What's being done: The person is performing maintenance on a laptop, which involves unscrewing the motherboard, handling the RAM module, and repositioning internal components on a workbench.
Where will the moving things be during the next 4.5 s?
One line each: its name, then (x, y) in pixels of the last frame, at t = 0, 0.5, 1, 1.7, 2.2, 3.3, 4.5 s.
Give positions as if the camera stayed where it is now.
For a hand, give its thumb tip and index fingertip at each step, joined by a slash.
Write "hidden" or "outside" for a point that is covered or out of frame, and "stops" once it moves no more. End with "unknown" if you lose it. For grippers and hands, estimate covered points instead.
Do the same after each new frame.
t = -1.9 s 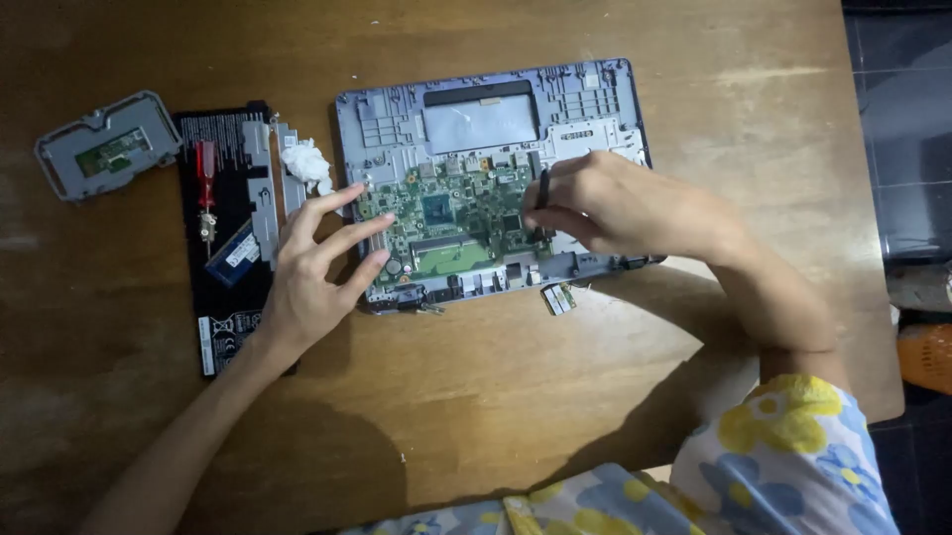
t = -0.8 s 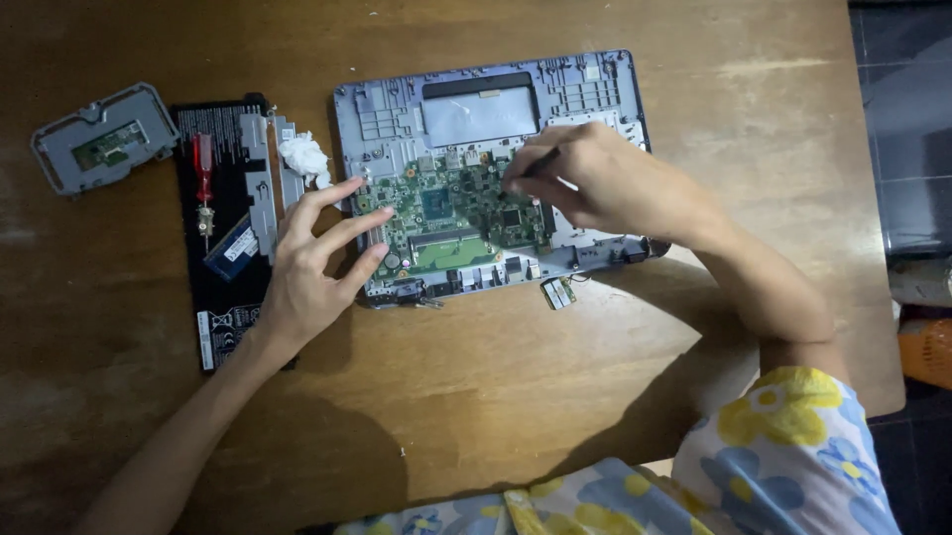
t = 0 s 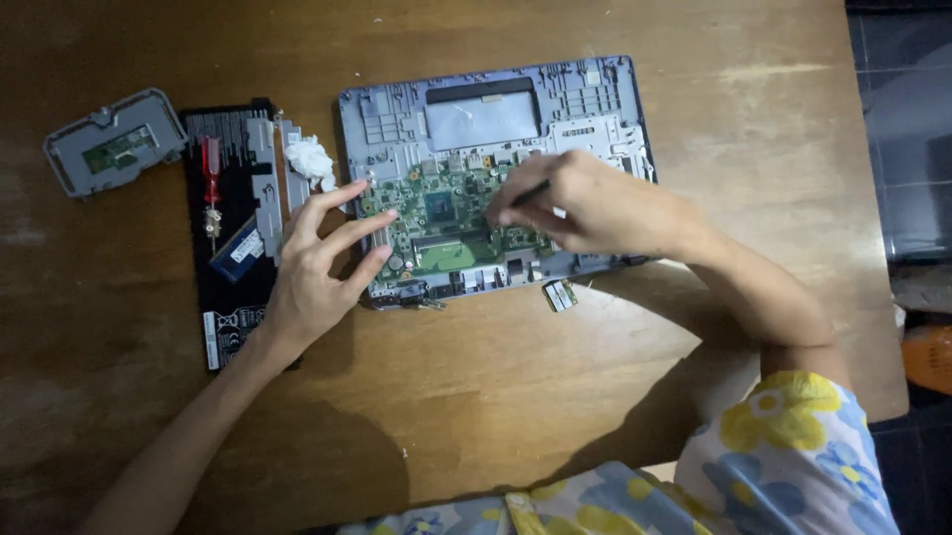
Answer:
thin black brush tool: (527, 196) (513, 191) (515, 199) (475, 223) hidden (448, 202) (321, 76)
left hand: (389, 246)/(396, 215) (387, 246)/(396, 215) (388, 248)/(395, 219) (388, 248)/(395, 218) (386, 249)/(395, 220) (389, 249)/(396, 219) (269, 207)/(255, 162)
right hand: (499, 217)/(512, 231) (505, 221)/(530, 234) (497, 234)/(520, 246) (463, 250)/(489, 260) (466, 261)/(483, 266) (421, 234)/(438, 244) (367, 107)/(335, 93)

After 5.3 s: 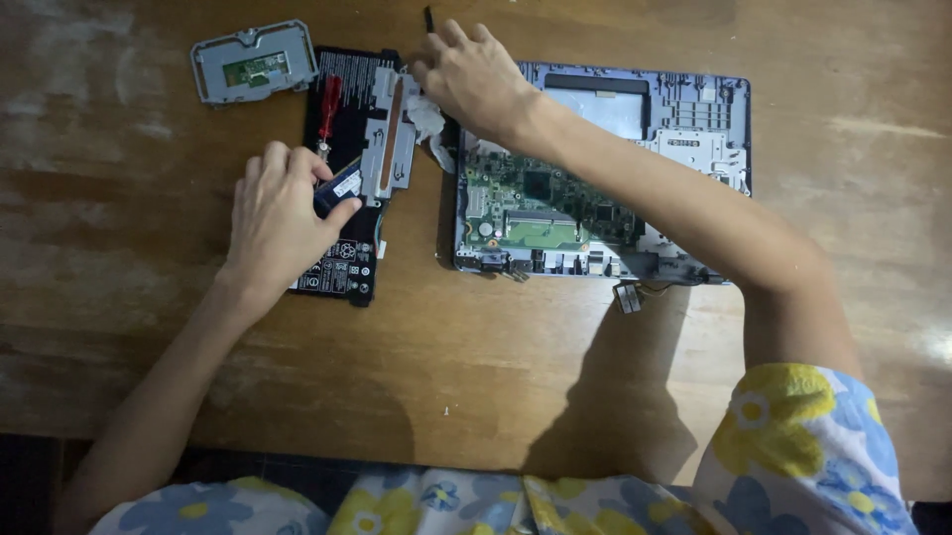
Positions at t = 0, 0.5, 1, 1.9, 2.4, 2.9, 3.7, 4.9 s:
thin black brush tool: (431, 33) (441, 54) stops
metal heatsink with copper pipe: (391, 132) (387, 152) (363, 138) (585, 144) (541, 184) (553, 181) (556, 188) (559, 186)
blue RAM module: (339, 187) (347, 186) (367, 174) (381, 168) stops
left hand: (357, 207)/(324, 175) (361, 206)/(336, 163) (355, 188)/(336, 142) (521, 124)/(528, 93) (494, 171)/(498, 156) (482, 168)/(482, 156) (471, 173)/(487, 165) (480, 169)/(488, 165)
right hand: (447, 89)/(426, 70) (415, 153)/(367, 148) (408, 107)/(361, 136) (641, 146)/(644, 173) (589, 201)/(596, 205) (627, 206)/(625, 156) (628, 212)/(629, 175) (648, 188)/(638, 184)

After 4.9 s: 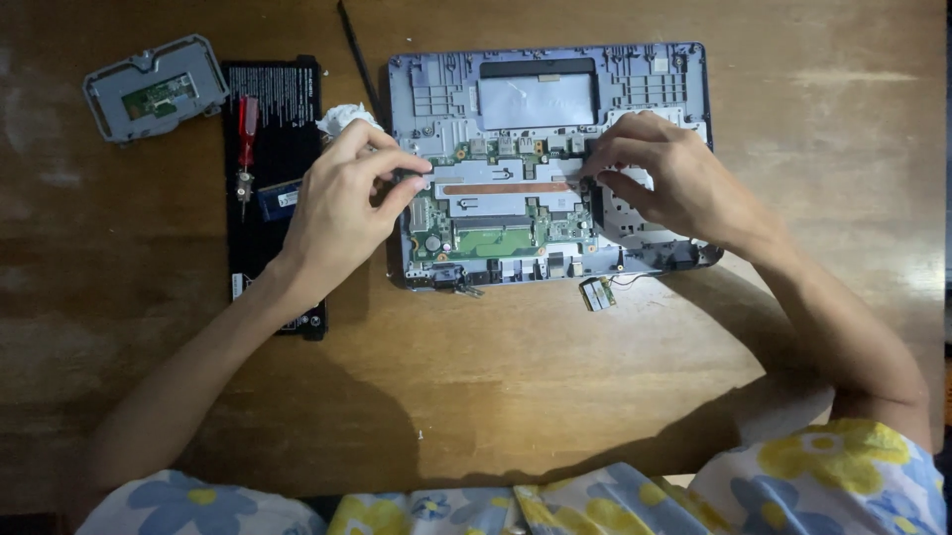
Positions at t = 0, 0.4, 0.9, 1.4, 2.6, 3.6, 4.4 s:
red-handled screwdriver: (245, 147) (246, 136) (246, 126) (289, 104) (576, 159) (617, 169) (602, 175)
left hand: (417, 179)/(425, 173) (331, 139)/(339, 132) (272, 142)/(233, 109) (296, 124)/(271, 94) (513, 191)/(514, 180) (484, 170)/(497, 160) (485, 170)/(501, 157)
right hand: (601, 179)/(589, 176) (596, 236)/(578, 223) (587, 240)/(572, 228) (589, 203)/(593, 199) (574, 145)/(573, 158) (614, 175)/(625, 156) (598, 182)/(608, 165)

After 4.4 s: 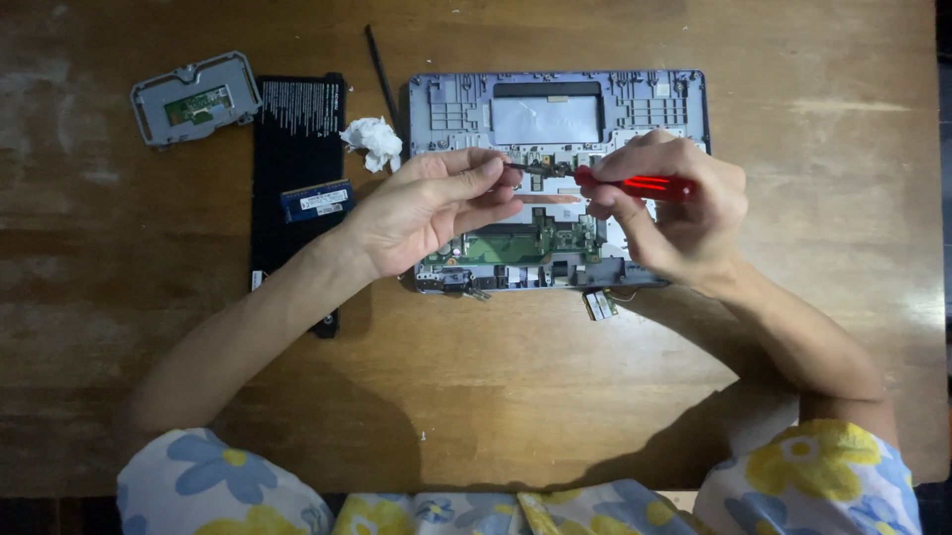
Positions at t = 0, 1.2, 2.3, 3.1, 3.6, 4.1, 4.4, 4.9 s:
red-handled screwdriver: (602, 178) (610, 124) (560, 155) (578, 150) (577, 151) (594, 148) (596, 152) (578, 163)
left hand: (495, 176)/(511, 165) (492, 197)/(500, 166) (478, 209)/(499, 200) (490, 206)/(511, 186) (480, 206)/(512, 187) (490, 215)/(513, 186) (492, 206)/(511, 186) (497, 199)/(511, 180)
right hand: (599, 186)/(609, 170) (604, 126)/(610, 119) (538, 173)/(543, 156) (577, 147)/(578, 141) (576, 146)/(577, 142) (594, 141)/(596, 140) (592, 150)/(595, 149) (569, 170)/(577, 159)

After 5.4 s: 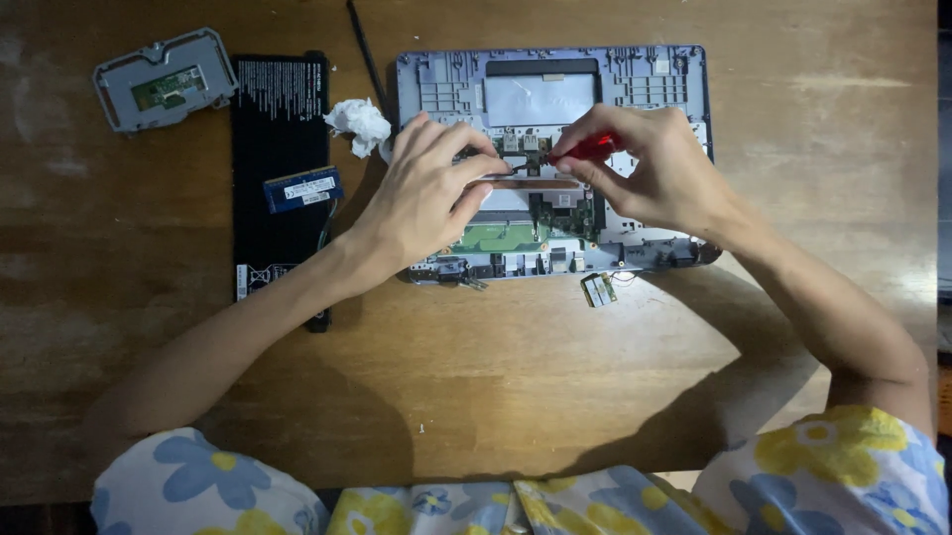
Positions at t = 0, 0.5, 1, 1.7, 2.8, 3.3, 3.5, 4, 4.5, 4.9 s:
red-handled screwdriver: (568, 153) (547, 154) (514, 131) (526, 130) (533, 145) (531, 131) (532, 141) (528, 139) (541, 137) (541, 129)
left hand: (491, 188)/(503, 171) (492, 188)/(499, 175) (535, 160)/(518, 144) (538, 154)/(536, 140) (539, 154)/(546, 141) (539, 159)/(534, 137) (538, 164)/(542, 148) (537, 157)/(532, 139) (549, 170)/(543, 143) (542, 155)/(541, 142)
right hand: (561, 167)/(558, 151) (556, 165)/(553, 158) (489, 124)/(552, 129) (536, 131)/(551, 132) (518, 157)/(535, 146) (520, 162)/(534, 143) (521, 161)/(523, 154) (514, 159)/(517, 142) (524, 160)/(539, 148) (529, 151)/(542, 135)

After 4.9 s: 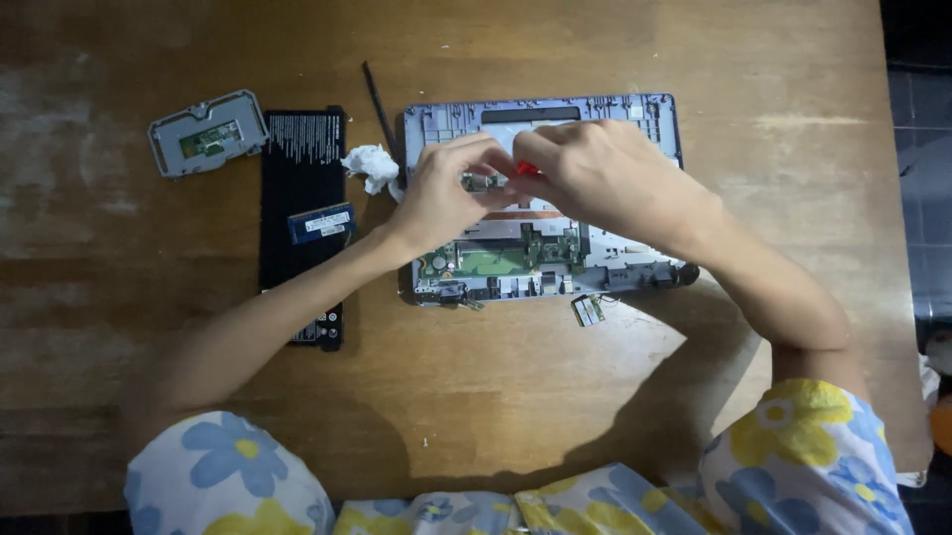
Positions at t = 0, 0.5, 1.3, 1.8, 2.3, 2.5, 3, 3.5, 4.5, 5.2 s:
red-handled screwdriver: (525, 168) (524, 186) (525, 167) (520, 177) (521, 168) (522, 177) (521, 165) (545, 166) (548, 180) (554, 175)
left hand: (529, 189)/(528, 178) (533, 196)/(527, 187) (539, 206)/(524, 171) (529, 191)/(529, 177) (528, 190)/(526, 172) (523, 191)/(525, 179) (526, 184)/(519, 177) (478, 152)/(503, 148) (497, 198)/(515, 194) (501, 201)/(517, 192)
right hand: (516, 186)/(526, 173) (523, 200)/(523, 187) (519, 186)/(528, 176) (520, 191)/(524, 176) (504, 187)/(523, 171) (517, 188)/(532, 180) (508, 183)/(520, 167) (546, 178)/(544, 156) (556, 183)/(548, 163) (561, 178)/(558, 161)

